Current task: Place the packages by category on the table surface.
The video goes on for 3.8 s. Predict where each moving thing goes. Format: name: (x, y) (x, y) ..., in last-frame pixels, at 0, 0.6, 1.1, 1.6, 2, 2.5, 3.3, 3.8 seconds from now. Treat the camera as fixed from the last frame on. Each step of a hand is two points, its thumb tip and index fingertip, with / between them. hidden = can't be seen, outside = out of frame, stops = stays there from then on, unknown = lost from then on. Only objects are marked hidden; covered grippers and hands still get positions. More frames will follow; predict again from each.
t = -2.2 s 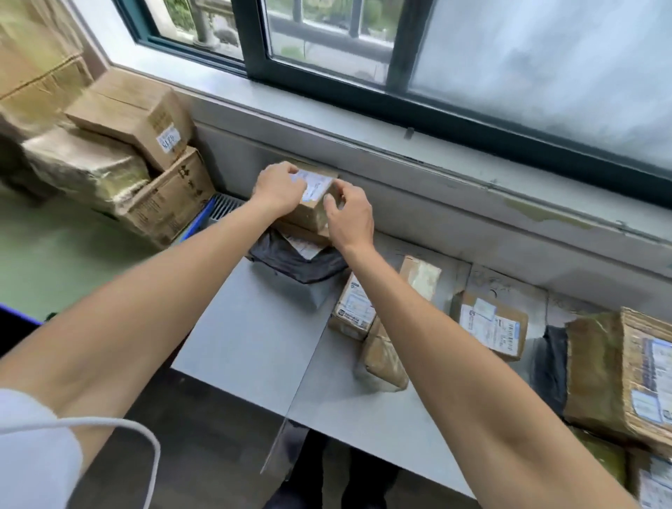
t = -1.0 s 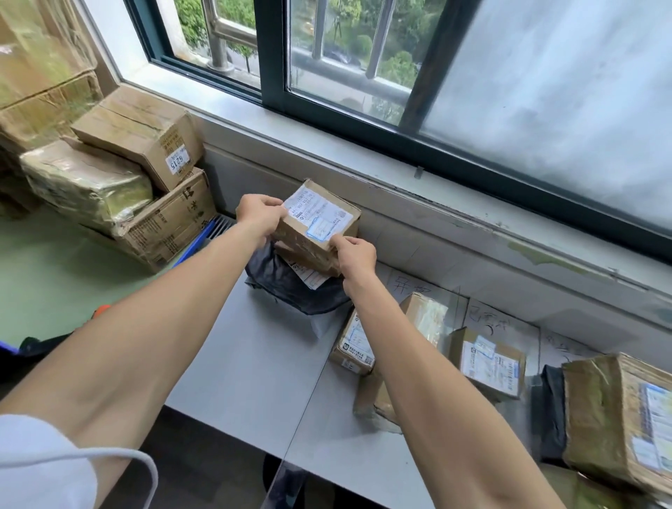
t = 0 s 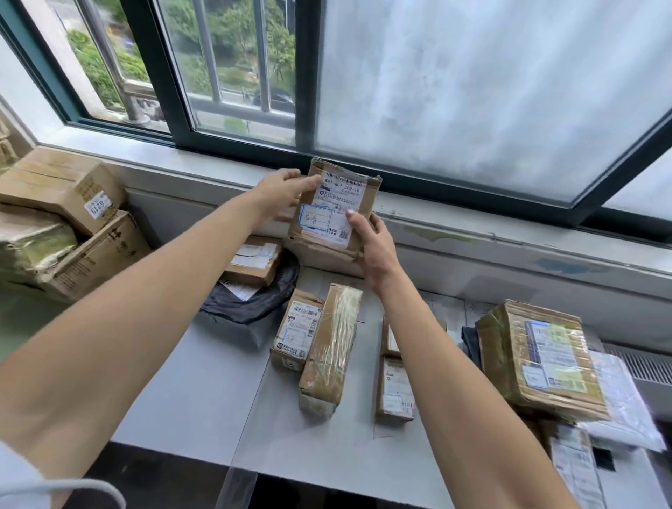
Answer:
small cardboard box with white and blue label: (334, 209) (317, 244) (284, 266) (285, 298) (293, 303) (295, 307) (302, 314) (304, 312)
left hand: (324, 182)/(313, 183) (305, 219)/(305, 225) (273, 241)/(276, 252) (274, 270)/(281, 281) (281, 277)/(289, 291) (286, 278)/(293, 293) (293, 292)/(302, 302) (260, 245)/(244, 238)
right hand: (343, 216)/(358, 216) (330, 249)/(333, 247) (307, 265)/(317, 262) (309, 288)/(320, 276) (318, 292)/(327, 283) (322, 297)/(328, 288) (328, 302)/(330, 294) (280, 266)/(285, 256)

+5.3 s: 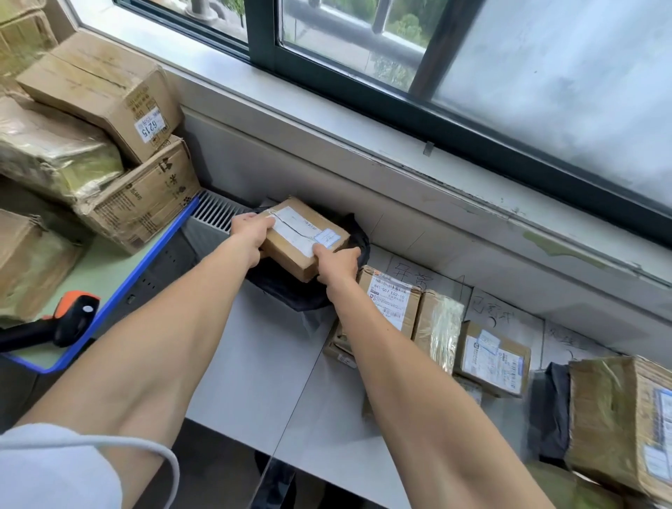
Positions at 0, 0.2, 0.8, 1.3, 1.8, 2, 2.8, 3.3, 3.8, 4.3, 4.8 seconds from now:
flat cardboard box with split white label: (300, 237) (297, 216) (368, 224) (517, 292) (537, 363) (527, 386) (499, 449) (492, 436) (481, 437) stops
left hand: (276, 220)/(261, 213) (277, 204)/(273, 210) (354, 195)/(351, 195) (498, 257)/(488, 247) (521, 336)/(509, 318) (504, 357)/(517, 357) (495, 409)/(477, 409) (482, 386)/(478, 386) (538, 317)/(531, 295) (346, 239)/(338, 221) (252, 260)/(246, 250)
right hand: (314, 245)/(343, 251) (304, 237)/(332, 242) (411, 240)/(410, 245) (554, 318)/(547, 313) (573, 382)/(565, 377) (553, 401)/(541, 397) (529, 457)/(527, 464) (517, 444)/(517, 439) (537, 379)/(535, 369) (403, 268)/(406, 250) (294, 272)/(299, 250)

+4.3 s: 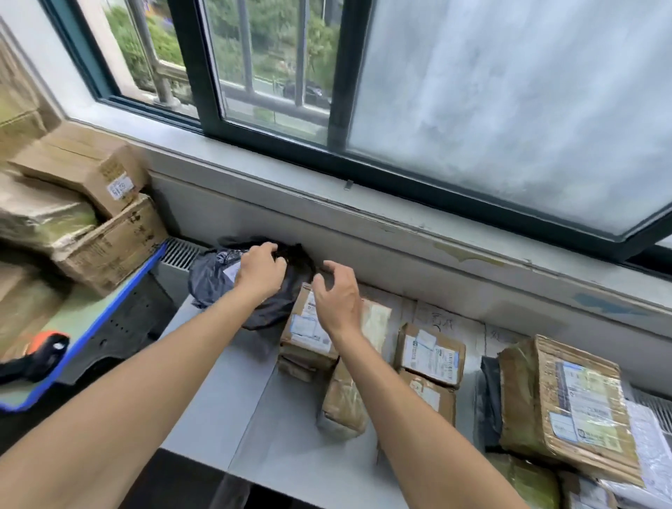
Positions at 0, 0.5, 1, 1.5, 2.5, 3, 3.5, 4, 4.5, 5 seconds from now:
black plastic mailer bag: (247, 282) (247, 282) (245, 282) (211, 261) (318, 264) (337, 325) (340, 354) (337, 362) stops
left hand: (277, 259)/(273, 247) (205, 287)/(201, 281) (224, 293)/(216, 298) (195, 273)/(195, 274) (285, 249)/(285, 239) (302, 285)/(298, 290) (295, 316)/(293, 320) (293, 328)/(290, 327) (259, 299)/(262, 322) (223, 268)/(219, 283)
right hand: (320, 275)/(326, 262) (239, 293)/(246, 275) (295, 277)/(305, 274) (268, 255)/(281, 257) (363, 286)/(363, 281) (381, 336)/(384, 331) (385, 357)/(389, 346) (382, 365)/(389, 359) (414, 331)/(422, 328) (257, 252)/(273, 234)

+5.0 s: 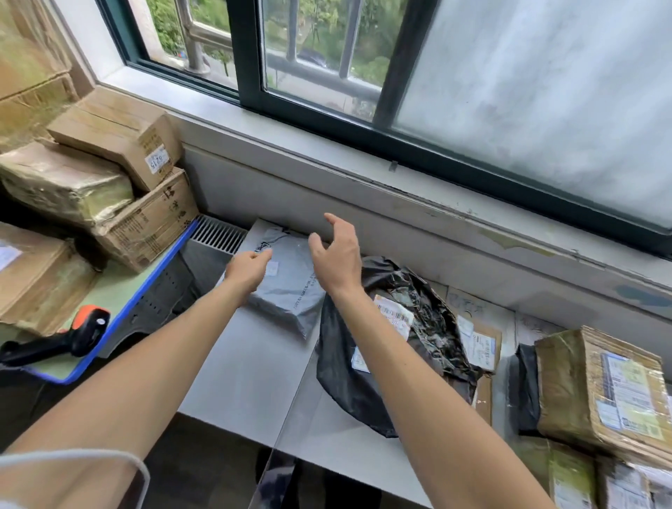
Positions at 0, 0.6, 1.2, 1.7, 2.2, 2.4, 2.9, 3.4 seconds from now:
gray China Post mailer bag: (284, 276) (284, 268) (267, 262) (213, 228) (282, 199) (340, 209) (393, 308) (388, 315)
left hand: (270, 248)/(266, 264) (260, 289)/(251, 296) (256, 279)/(250, 280) (190, 246)/(193, 232) (244, 208)/(255, 196) (296, 184)/(312, 191) (356, 279)/(356, 286) (350, 289)/(347, 280)
right hand: (315, 234)/(328, 216) (284, 300)/(302, 293) (271, 301)/(272, 302) (255, 226)/(271, 209) (342, 197)/(344, 192) (407, 193)/(416, 189) (458, 298)/(465, 295) (452, 313)/(468, 303)

